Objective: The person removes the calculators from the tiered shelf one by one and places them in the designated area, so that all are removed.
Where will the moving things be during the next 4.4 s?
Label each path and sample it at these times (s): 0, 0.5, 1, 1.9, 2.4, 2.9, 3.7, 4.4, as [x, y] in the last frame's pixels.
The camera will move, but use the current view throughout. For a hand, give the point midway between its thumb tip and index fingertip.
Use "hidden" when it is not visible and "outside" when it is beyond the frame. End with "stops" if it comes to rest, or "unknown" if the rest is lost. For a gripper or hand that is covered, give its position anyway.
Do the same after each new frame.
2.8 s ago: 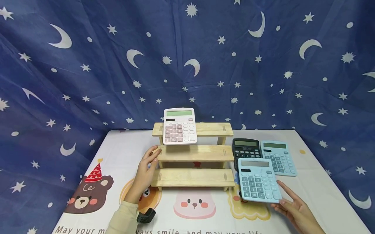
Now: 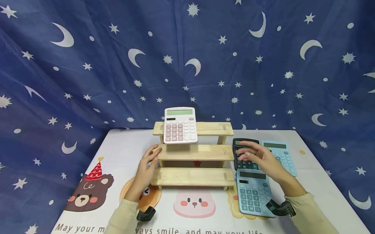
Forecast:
right hand: [241, 148] [225, 143] [211, 141] [197, 134] [195, 132] [194, 132] [195, 132] [202, 134]

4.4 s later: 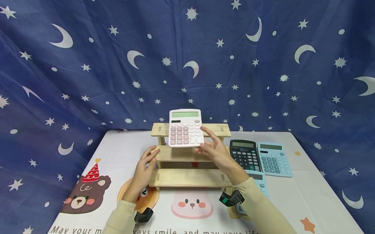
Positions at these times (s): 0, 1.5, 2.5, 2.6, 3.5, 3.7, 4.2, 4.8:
white and pink calculator: [186, 128] [205, 142] [228, 151] [231, 152] [256, 163] [261, 164] [272, 168] [284, 172]
right hand: [200, 135] [221, 151] [246, 161] [249, 162] [273, 173] [279, 175] [289, 178] [302, 183]

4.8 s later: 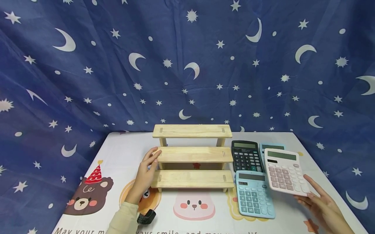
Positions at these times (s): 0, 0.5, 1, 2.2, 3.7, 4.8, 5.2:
white and pink calculator: [286, 172] [289, 178] [287, 186] [290, 192] [289, 195] stops
right hand: [305, 184] [310, 189] [309, 199] [309, 201] [300, 182] [279, 172] [269, 166]

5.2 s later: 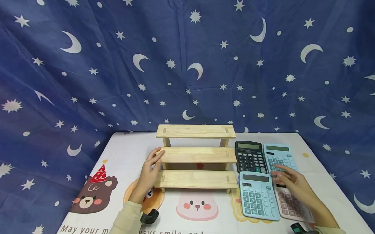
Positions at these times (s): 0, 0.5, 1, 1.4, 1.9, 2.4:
right hand: [274, 167] [265, 162] [256, 155] [250, 151] [241, 148] unknown

